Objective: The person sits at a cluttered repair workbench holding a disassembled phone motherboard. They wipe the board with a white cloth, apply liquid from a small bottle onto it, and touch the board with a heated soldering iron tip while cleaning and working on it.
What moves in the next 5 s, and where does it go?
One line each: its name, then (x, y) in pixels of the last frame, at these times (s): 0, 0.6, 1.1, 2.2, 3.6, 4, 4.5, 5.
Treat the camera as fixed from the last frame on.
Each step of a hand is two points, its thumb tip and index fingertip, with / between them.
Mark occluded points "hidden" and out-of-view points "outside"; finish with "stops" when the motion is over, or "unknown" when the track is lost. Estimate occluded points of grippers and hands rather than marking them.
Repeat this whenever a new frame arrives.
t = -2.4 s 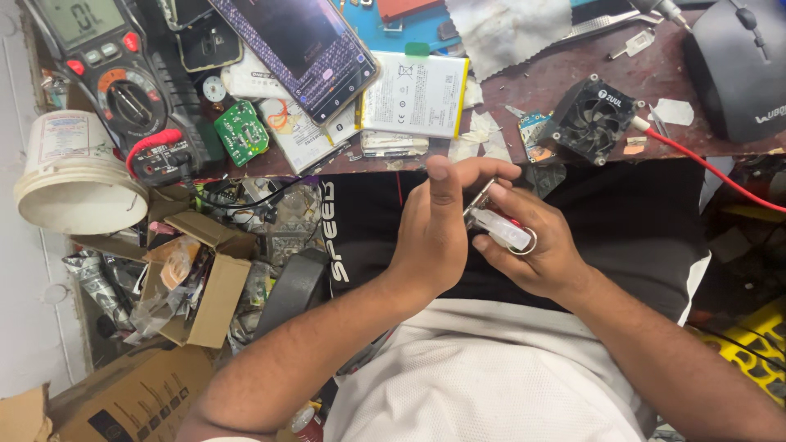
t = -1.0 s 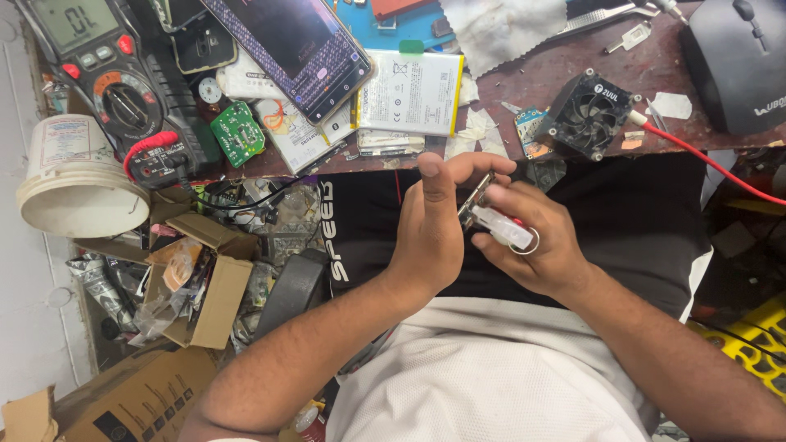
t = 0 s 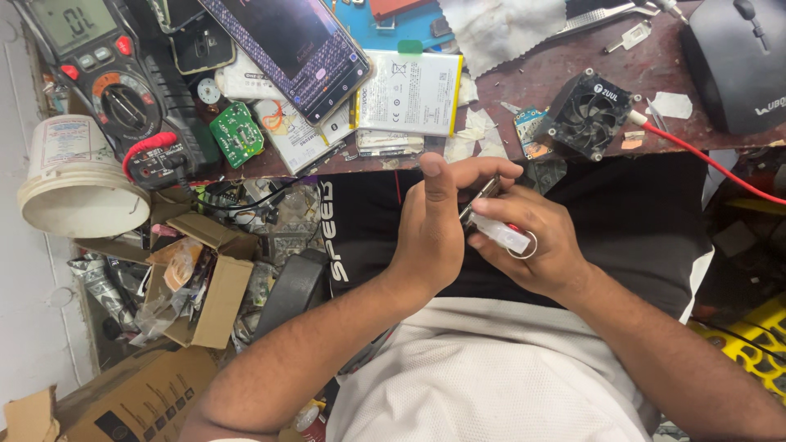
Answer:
small green and white bottle-like torch lighter: (501, 235) (500, 233) (501, 240) (486, 246) (490, 259) (496, 246) (511, 244) (509, 239)
left hand: (424, 163)/(512, 177) (414, 163)/(514, 173) (410, 163)/(512, 174) (406, 172)/(516, 179) (391, 184)/(494, 174) (410, 191)/(503, 182) (422, 189)/(514, 181) (422, 183)/(513, 177)
right hand: (469, 242)/(479, 198) (469, 247)/(485, 197) (466, 252)/(482, 201) (461, 271)/(463, 210) (458, 284)/(473, 222) (463, 272)/(481, 210) (469, 262)/(491, 199) (472, 259)/(491, 199)

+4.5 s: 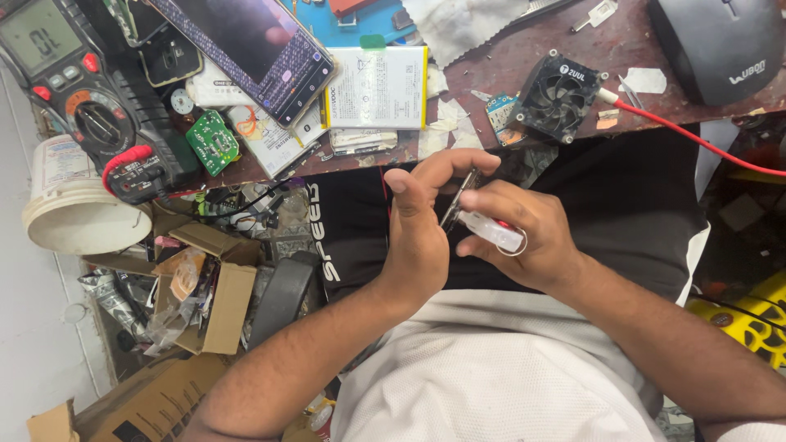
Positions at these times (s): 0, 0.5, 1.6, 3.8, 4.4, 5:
phone motherboard: (459, 200) (455, 198) (456, 197) (436, 207) (419, 199) (374, 219)
white cleaning cloth: (464, 20) (464, 20) (464, 20) (464, 20) outside (417, 194)
left hand: (388, 182)/(490, 168) (389, 176)/(489, 164) (386, 175)/(490, 165) (342, 164)/(467, 165) (316, 139)/(448, 148) (277, 186)/(409, 165)
right hand: (454, 253)/(468, 188) (457, 250)/(469, 188) (453, 252)/(464, 192) outside (484, 9)/(474, 8) (404, 249)/(405, 218)

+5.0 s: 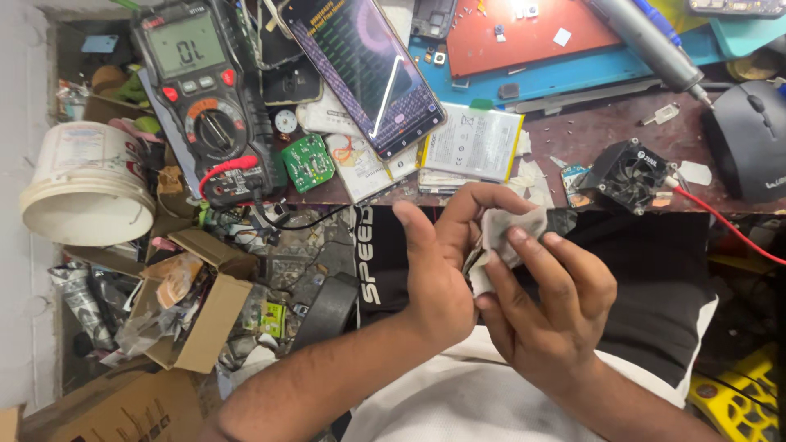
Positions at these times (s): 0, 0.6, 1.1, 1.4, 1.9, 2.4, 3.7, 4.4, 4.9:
phone motherboard: (474, 258) (482, 253) (494, 249) (500, 252) (498, 253) (497, 254) (497, 263) (494, 259) (494, 271)
white cleaning cloth: (507, 239) (496, 246) (500, 255) (508, 256) (515, 254) (535, 247) (514, 278) (515, 278) (532, 282)
left hand: (389, 214)/(509, 213) (412, 254)/(523, 223) (435, 267)/(527, 231) (473, 285)/(529, 225) (506, 291)/(531, 223) (413, 246)/(523, 221) (379, 238)/(517, 255) (371, 231)/(504, 251) (371, 232)/(509, 262)
right hand: (481, 289)/(490, 260) (480, 287)/(491, 262) (495, 276)/(507, 262) (499, 274)/(513, 260) (504, 282)/(511, 270) (556, 265)/(566, 258) (515, 315)/(505, 308) (465, 309)/(478, 297) (493, 305)/(522, 301)

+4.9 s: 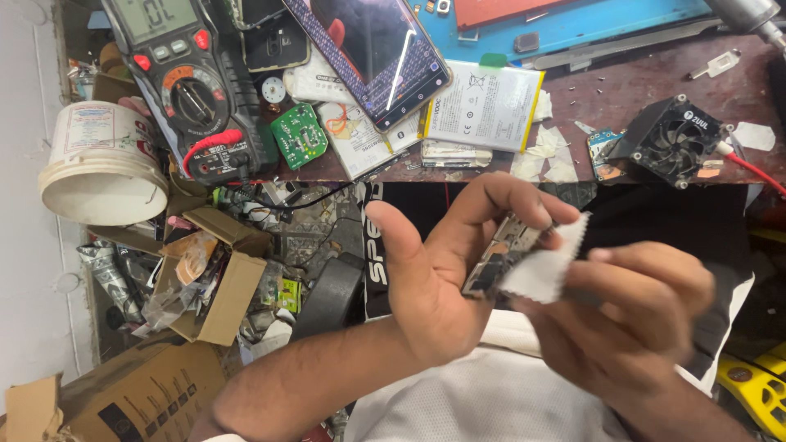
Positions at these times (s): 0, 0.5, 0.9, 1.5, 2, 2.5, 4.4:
phone motherboard: (501, 255) (501, 269) (488, 255) (468, 232) (454, 232) (466, 236) (467, 236)
white cleaning cloth: (547, 265) (672, 237) (519, 259) (483, 254) (621, 52) stops
left hand: (360, 212)/(519, 244) (348, 234)/(516, 260) (356, 238)/(505, 252) (361, 252)/(464, 207) (342, 221)/(451, 192) (365, 211)/(470, 200) (331, 195)/(511, 189)
right hand: (500, 292)/(534, 288) (672, 276)/(678, 251) (481, 325)/(511, 331) (482, 286)/(528, 283) (755, 16)/outside outside (659, 164)/(712, 140)

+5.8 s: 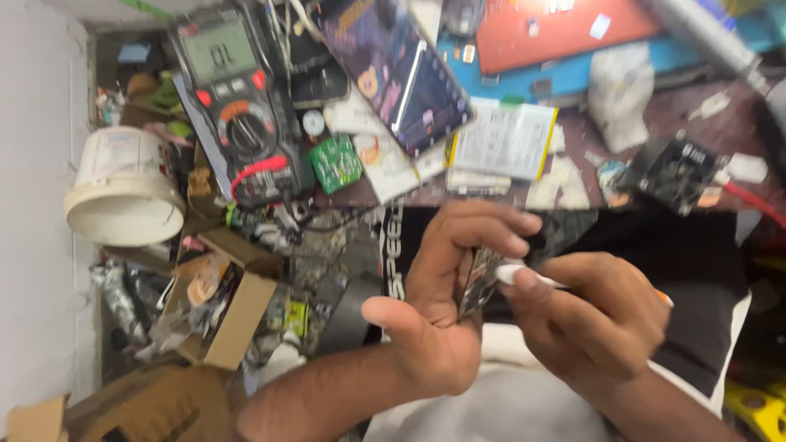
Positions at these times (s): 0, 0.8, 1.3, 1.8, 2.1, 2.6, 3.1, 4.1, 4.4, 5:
phone motherboard: (481, 280) hidden hidden hidden (548, 254) (579, 261) (572, 267) (564, 255) (588, 251) (591, 251)
small green and white bottle-like torch lighter: outside outside outside outside (625, 328) (593, 307) (557, 351) (581, 303) (579, 293) (583, 286)
orange and white pen-like tool: (571, 286) outside outside hidden hidden hidden hidden hidden hidden hidden
left hand: (363, 313)/(517, 247) (532, 228)/(531, 218) (560, 232)/(556, 215) unknown
right hand: (511, 275)/(535, 293) outside outside outside (583, 338)/(602, 308) (552, 309)/(589, 274) (543, 372)/(537, 333) (546, 325)/(554, 283) (549, 314)/(570, 267) (547, 302)/(578, 270)

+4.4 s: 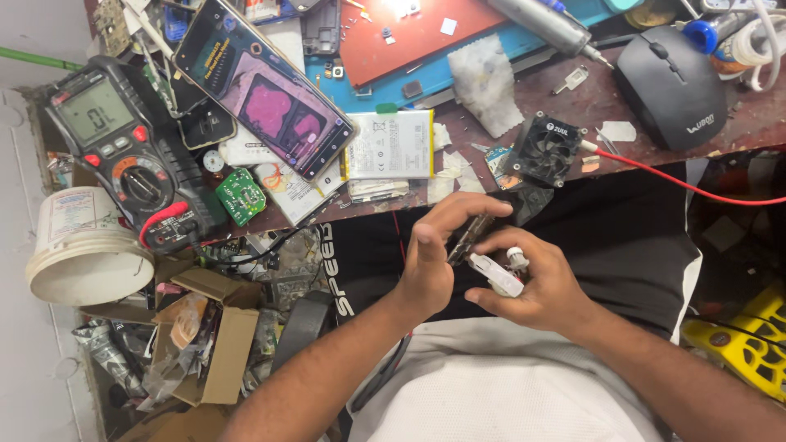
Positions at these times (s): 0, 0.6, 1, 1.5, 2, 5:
left hand: (418, 238)/(503, 214) (425, 237)/(503, 211) (430, 240)/(506, 213) (435, 238)/(510, 215) (435, 235)/(512, 215) (371, 203)/(488, 207)
right hand: (473, 299)/(484, 251) (470, 288)/(494, 252) (467, 283)/(491, 251) (469, 286)/(489, 251) (469, 284)/(491, 252) outside

